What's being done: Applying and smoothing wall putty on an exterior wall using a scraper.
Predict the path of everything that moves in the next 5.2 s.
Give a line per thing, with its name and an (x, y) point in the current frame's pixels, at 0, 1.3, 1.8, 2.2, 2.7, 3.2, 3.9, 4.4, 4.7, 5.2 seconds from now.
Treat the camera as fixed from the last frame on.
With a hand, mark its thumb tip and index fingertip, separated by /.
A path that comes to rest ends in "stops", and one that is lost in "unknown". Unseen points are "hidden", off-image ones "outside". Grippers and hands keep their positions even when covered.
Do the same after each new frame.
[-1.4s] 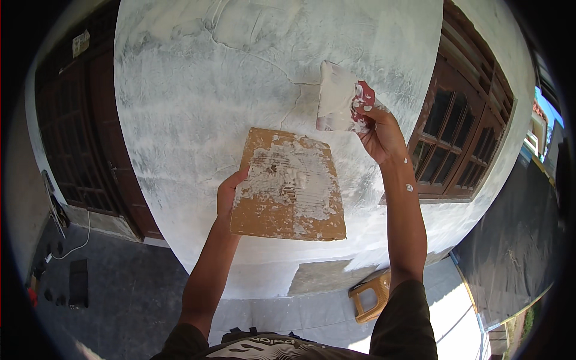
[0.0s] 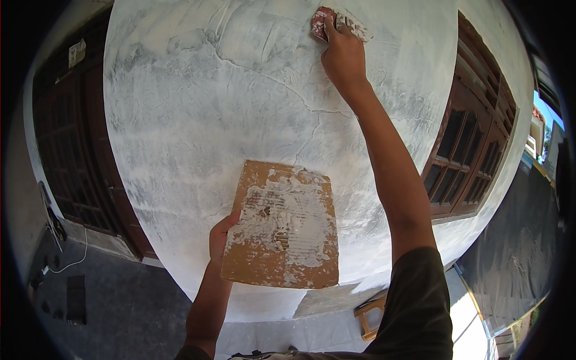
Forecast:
putty-smeared cardboard sheet: (283, 225) (284, 235) (287, 231) (288, 238) (283, 237) (278, 250) (282, 246) (287, 247) (278, 248) (274, 280)
red putty scraper: (340, 26) (339, 32) (322, 81) (355, 33) (342, 45) (328, 94) (323, 79) (346, 34) (310, 74) (332, 195)
left hand: (235, 213)/(256, 203) (236, 223)/(255, 212) (237, 217)/(258, 207) (237, 228)/(257, 217) (235, 227)/(255, 216) (228, 237)/(248, 226) (234, 235)/(254, 227) (237, 235)/(257, 225) (230, 237)/(249, 229) (230, 274)/(248, 265)
right hand: (333, 43)/(330, 21) (335, 55)/(328, 29) (322, 109)/(309, 80) (357, 52)/(344, 22) (343, 68)/(332, 43) (338, 121)/(323, 87) (314, 104)/(312, 76) (336, 56)/(337, 25) (299, 98)/(298, 70) (341, 213)/(334, 192)

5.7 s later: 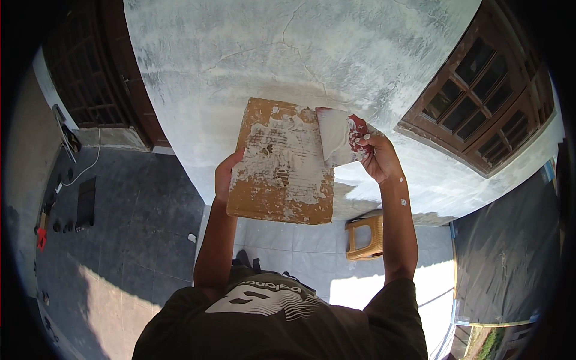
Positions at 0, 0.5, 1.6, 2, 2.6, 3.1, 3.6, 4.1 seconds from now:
putty-smeared cardboard sheet: (283, 161) (344, 239) (292, 138) (309, 132) (330, 126) (331, 124) (330, 122) (333, 116)
red putty scraper: (342, 137) (384, 225) (343, 158) (343, 143) (369, 124) (369, 122) (366, 122) (373, 96)
left hand: (241, 149)/(262, 141) (306, 228)/(326, 217) (260, 124)/(279, 120) unknown
right hand: (361, 138)/(351, 123) (400, 223)/(392, 206) (353, 148)/(341, 138) (354, 135)/(342, 126) (377, 115)/(369, 108) (380, 112)/(372, 104) (374, 115)/(368, 107) (386, 95)/(379, 87)

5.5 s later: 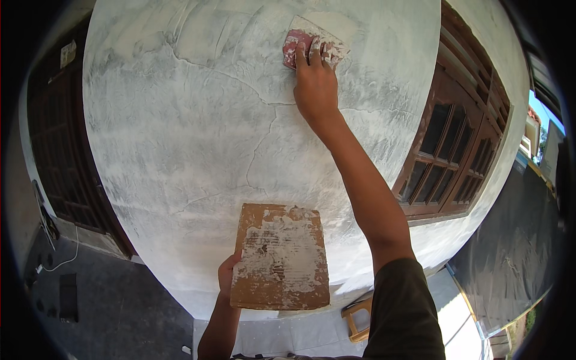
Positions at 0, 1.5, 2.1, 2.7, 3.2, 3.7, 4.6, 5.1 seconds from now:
putty-smeared cardboard sheet: (281, 257) (259, 271) (256, 280) (253, 289) (264, 300) (334, 315) (338, 307) (317, 299)
red putty scraper: (314, 45) (289, 60) (304, 21) (255, 145) (319, 269) (376, 296) (363, 309) (348, 298)
left hand: (239, 251)/(257, 244) (214, 262)/(233, 255) unknown
right hand: (309, 76)/(303, 48) (279, 95)/(278, 64) (290, 46)/(295, 19) (274, 177)/(260, 143) (339, 271)/(332, 257) (391, 293)/(385, 282) (377, 303)/(368, 294) (362, 293)/(354, 281)

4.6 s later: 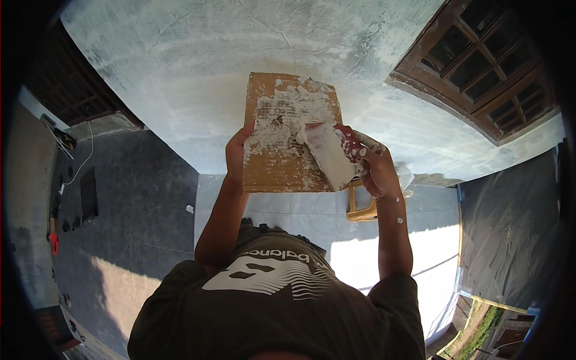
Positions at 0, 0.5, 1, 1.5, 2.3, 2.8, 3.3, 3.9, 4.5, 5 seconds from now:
putty-smeared cardboard sheet: (293, 134) (264, 115) (257, 110) (251, 113) (236, 116) (229, 115) (229, 118) (228, 117) (228, 80) outside
red putty scraper: (335, 153) (315, 127) (297, 121) (294, 106) (279, 127) (277, 122) (266, 118) (261, 123) (291, 62) hidden
left hand: (250, 123)/(272, 114) (222, 108)/(243, 100) (219, 103)/(239, 97) (215, 105)/(234, 99) (203, 105)/(224, 100) (197, 105)/(217, 101) (198, 107)/(220, 102) (201, 105)/(222, 102) (191, 71)/(212, 65) outside
right hand: (357, 151)/(347, 133) (336, 124)/(329, 104) (318, 113)/(309, 99) (313, 109)/(310, 80) (299, 117)/(294, 99) (295, 115)/(288, 101) (284, 114)/(282, 93) (277, 116)/(272, 102) (305, 65)/(299, 53) unknown

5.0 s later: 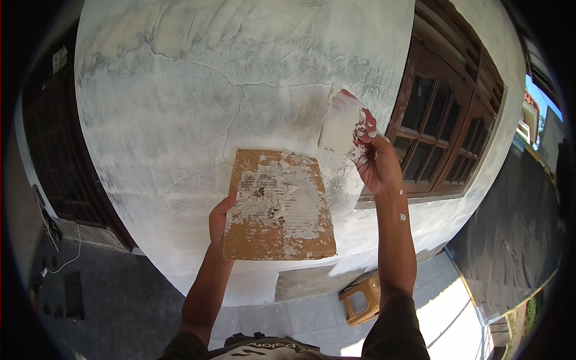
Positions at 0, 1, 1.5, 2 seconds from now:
putty-smeared cardboard sheet: (279, 206) (285, 181) (286, 176) (277, 180)
red putty scraper: (347, 124) (322, 36) (334, 20) (315, 31)
left hand: (233, 195)/(251, 185) (244, 170)/(260, 164) (245, 163)/(264, 155) (236, 167)/(254, 160)
right hand: (365, 135)/(357, 122) (322, 53)/(311, 36) (332, 41)/(327, 15) (311, 52)/(304, 33)

